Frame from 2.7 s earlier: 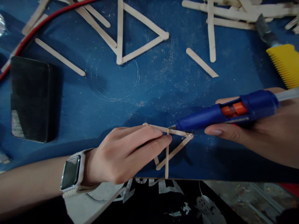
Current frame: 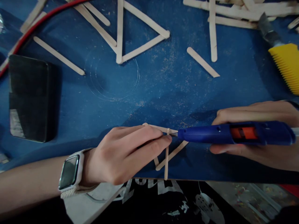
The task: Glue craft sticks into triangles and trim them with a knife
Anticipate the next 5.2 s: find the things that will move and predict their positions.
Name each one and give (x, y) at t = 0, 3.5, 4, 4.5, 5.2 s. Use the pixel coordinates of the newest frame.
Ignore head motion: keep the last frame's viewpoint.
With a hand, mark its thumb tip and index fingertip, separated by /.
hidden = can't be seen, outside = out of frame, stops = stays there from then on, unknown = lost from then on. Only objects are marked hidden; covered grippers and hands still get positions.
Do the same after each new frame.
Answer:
blue hot glue gun: (238, 133) (260, 145) (251, 134) (269, 119) (294, 131)
left hand: (160, 143)/(166, 141) (161, 141)/(167, 139) (160, 141)/(166, 139) (158, 132)/(164, 132) (155, 126)/(157, 129)
right hand: (205, 146)/(219, 137) (217, 155)/(220, 139) (217, 148)/(219, 130) (214, 126)/(219, 105) (225, 126)/(233, 105)

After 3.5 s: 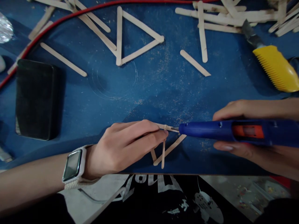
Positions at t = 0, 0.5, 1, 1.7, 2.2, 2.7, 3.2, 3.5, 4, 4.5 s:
blue hot glue gun: (243, 131) (235, 123) (248, 108) (263, 110) (264, 103) (243, 86) (241, 95) stops
craft stick triangle with an extra stick: (165, 141) (165, 140) (164, 141) (166, 138) (165, 139) (159, 132) (166, 139) (164, 147) stops
left hand: (158, 136)/(164, 133) (158, 136)/(163, 134) (156, 127)/(161, 127) (153, 122)/(155, 125) (157, 126)/(160, 126) (149, 121)/(147, 118) (153, 125)/(153, 128) (154, 127)/(156, 132) stops
right hand: (209, 144)/(212, 131) (208, 138)/(211, 123) (205, 119)/(211, 101) (214, 118)/(222, 100) (233, 116)/(226, 91) (207, 103)/(227, 85) unknown

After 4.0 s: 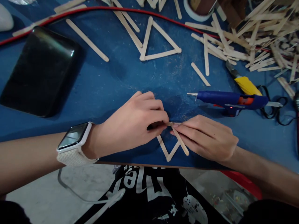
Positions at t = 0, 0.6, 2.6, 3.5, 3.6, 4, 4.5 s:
craft stick triangle with an extra stick: (172, 137) (172, 137) (172, 135) (172, 121) (172, 120) (174, 119) (175, 120)
left hand: (165, 120)/(164, 125) (165, 120)/(165, 125) (165, 121)/(164, 126) (166, 101)/(164, 104) (166, 101)/(165, 105) (167, 101)/(166, 107) (167, 101)/(166, 107)
right hand: (178, 130)/(171, 128) (176, 130)/(172, 127) (181, 138)/(175, 134) (178, 110)/(173, 104) (177, 110)/(174, 105) (177, 114)/(178, 105) (181, 117)/(180, 107)

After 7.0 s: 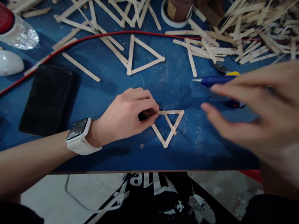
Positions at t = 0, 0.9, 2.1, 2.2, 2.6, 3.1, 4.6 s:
left hand: (157, 111)/(156, 114) (159, 112)/(163, 116) (162, 119)/(155, 122) (162, 122)/(156, 123) stops

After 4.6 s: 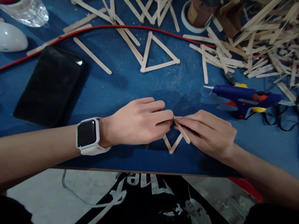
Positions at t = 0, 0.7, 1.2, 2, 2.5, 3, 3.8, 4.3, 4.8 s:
left hand: (171, 125)/(163, 125) (170, 124)/(163, 125) (169, 122)/(162, 123) (168, 121)/(163, 121) (169, 124)/(165, 122) (171, 128)/(166, 124) (166, 119)/(161, 121) (167, 124)/(165, 123) (166, 122)/(163, 122)

